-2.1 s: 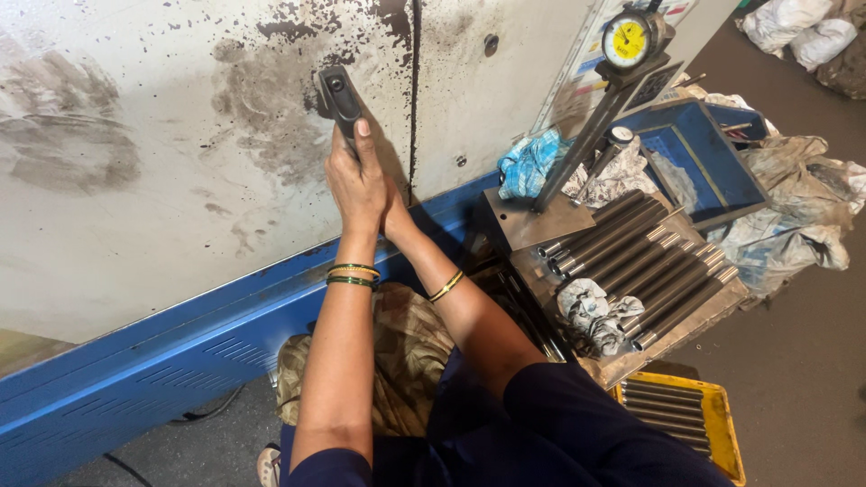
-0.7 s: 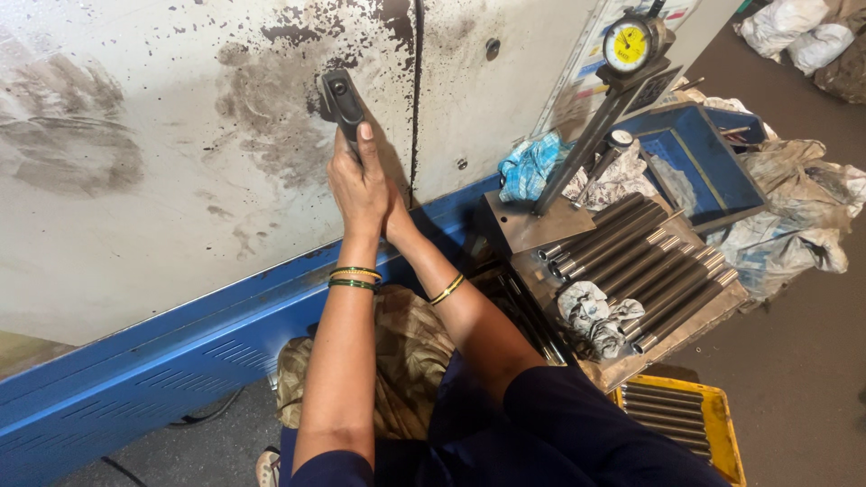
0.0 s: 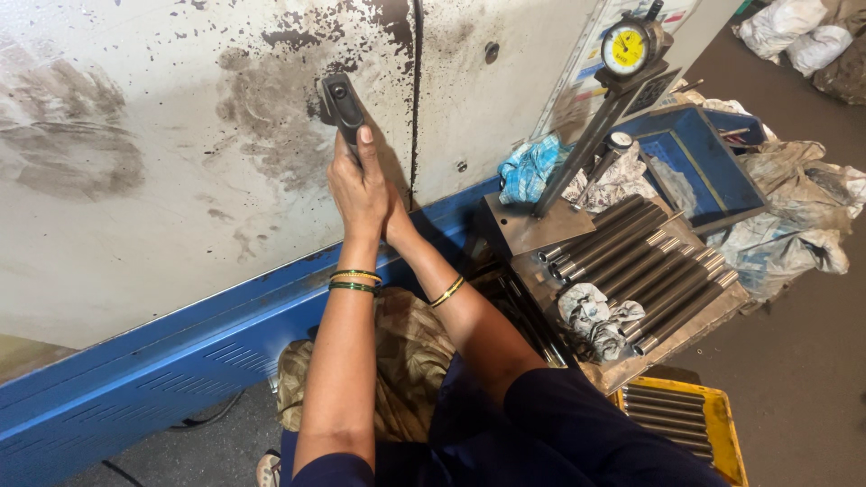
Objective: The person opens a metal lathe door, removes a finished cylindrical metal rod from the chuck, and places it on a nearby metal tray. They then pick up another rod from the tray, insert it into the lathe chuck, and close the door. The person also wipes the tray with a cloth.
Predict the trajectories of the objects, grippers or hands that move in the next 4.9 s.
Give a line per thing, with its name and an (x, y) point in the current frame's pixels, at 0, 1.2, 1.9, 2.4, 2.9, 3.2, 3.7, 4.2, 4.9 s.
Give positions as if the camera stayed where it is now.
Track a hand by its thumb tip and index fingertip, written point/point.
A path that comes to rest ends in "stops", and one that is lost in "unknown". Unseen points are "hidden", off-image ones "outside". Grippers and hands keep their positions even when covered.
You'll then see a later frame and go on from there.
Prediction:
left hand: (366, 130)/(363, 124) (371, 129)/(368, 123) (376, 129)/(371, 124) (385, 133)/(382, 147) (340, 157)/(346, 178) (325, 168)/(340, 171) (319, 169)/(331, 174) (358, 160)/(360, 167) (369, 158)/(365, 156)
right hand: (353, 193)/(354, 187) (355, 187)/(355, 171) (358, 188)/(358, 175) (341, 194)/(342, 172) (342, 190)/(344, 169) (346, 188)/(347, 165) (341, 191)/(345, 168) (337, 198)/(338, 180) (336, 203)/(337, 184)

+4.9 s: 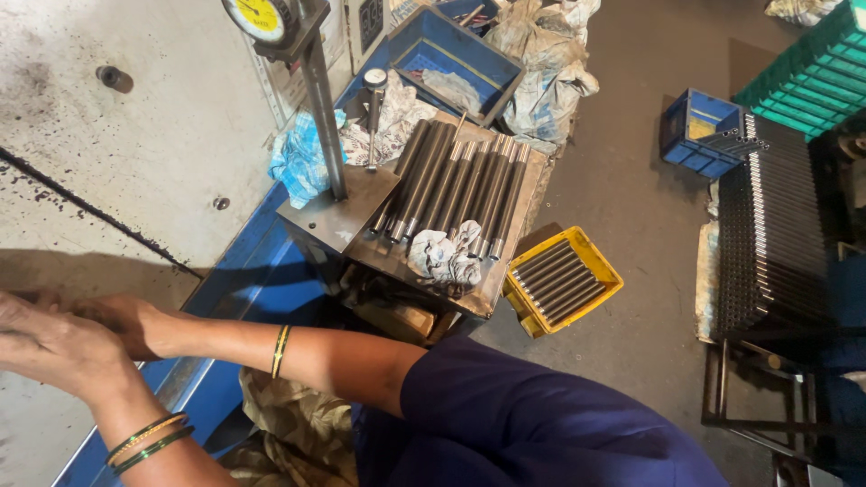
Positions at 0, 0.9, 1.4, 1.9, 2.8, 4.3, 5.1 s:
off-white sliding lathe door with black handle: (61, 264) (61, 264) outside outside outside hidden outside
left hand: (10, 315)/(30, 300) outside/(16, 297) outside outside outside outside outside
right hand: (85, 347)/(69, 326) (74, 342)/(58, 319) (59, 331)/(44, 318) (55, 430)/(2, 393) (238, 462)/(227, 459) outside outside

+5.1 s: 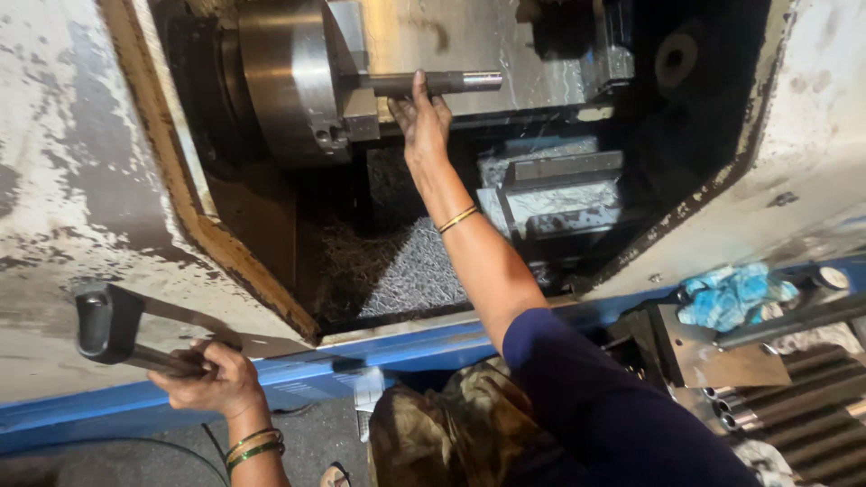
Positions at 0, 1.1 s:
dark metal rod with shiny machined end: (428, 84) (586, 180)
left hand: (199, 345)/(156, 350) (213, 327)/(155, 345)
right hand: (421, 73)/(414, 79) (575, 173)/(586, 168)

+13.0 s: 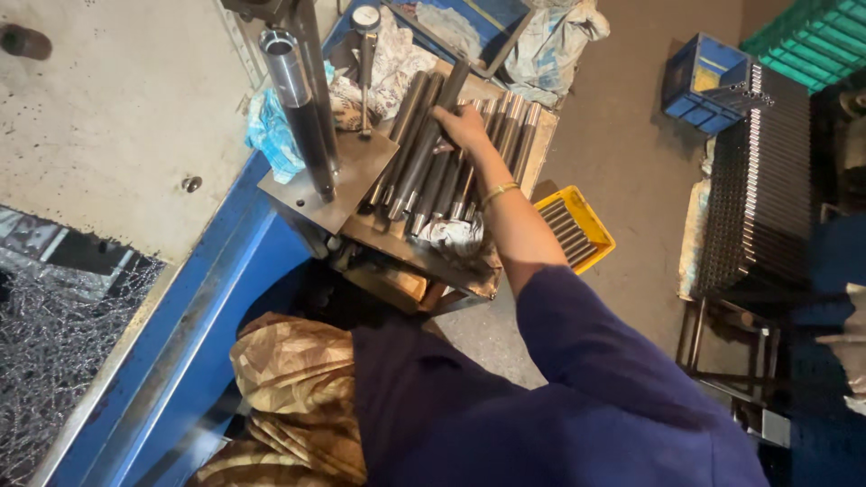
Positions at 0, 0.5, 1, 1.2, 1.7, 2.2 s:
dark hollow metal rod: (429, 139) (442, 172) (257, 280) (54, 342) outside outside
right hand: (433, 108)/(436, 117) (439, 185)/(452, 163) (261, 308)/(254, 275) (57, 339)/(60, 307) outside outside

